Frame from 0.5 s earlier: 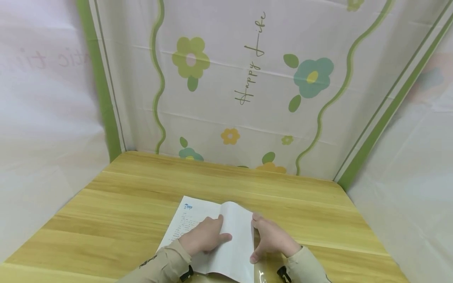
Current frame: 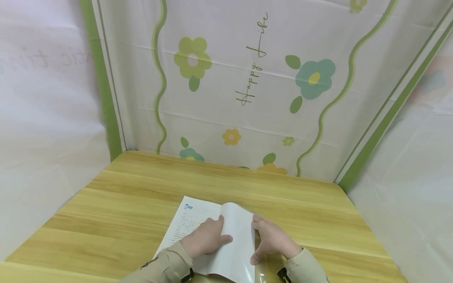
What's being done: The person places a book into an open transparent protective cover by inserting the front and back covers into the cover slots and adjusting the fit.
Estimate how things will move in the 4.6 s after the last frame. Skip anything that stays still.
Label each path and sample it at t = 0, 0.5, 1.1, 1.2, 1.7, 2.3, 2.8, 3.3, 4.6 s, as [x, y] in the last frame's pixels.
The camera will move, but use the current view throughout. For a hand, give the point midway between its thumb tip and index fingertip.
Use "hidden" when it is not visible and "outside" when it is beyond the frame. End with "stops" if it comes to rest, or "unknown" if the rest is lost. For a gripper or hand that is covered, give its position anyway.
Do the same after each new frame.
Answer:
right hand: [252, 254] [252, 254] [252, 254] [252, 253] [255, 246] [256, 242] [255, 243] [252, 243] [249, 243]

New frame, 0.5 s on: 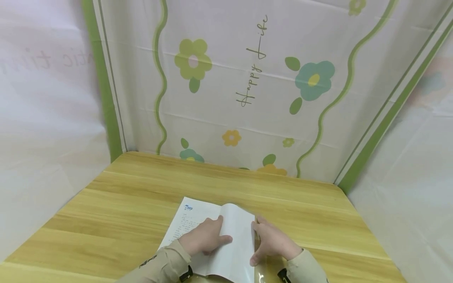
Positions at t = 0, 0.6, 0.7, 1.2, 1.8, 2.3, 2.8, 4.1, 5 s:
transparent plastic book cover: [254, 251] [254, 251] [254, 251] [254, 250] [254, 250] [254, 251] [250, 249] [248, 249] [243, 249]
right hand: [252, 255] [251, 254] [251, 254] [254, 247] [256, 243] [255, 244] [252, 244] [249, 244] [246, 244]

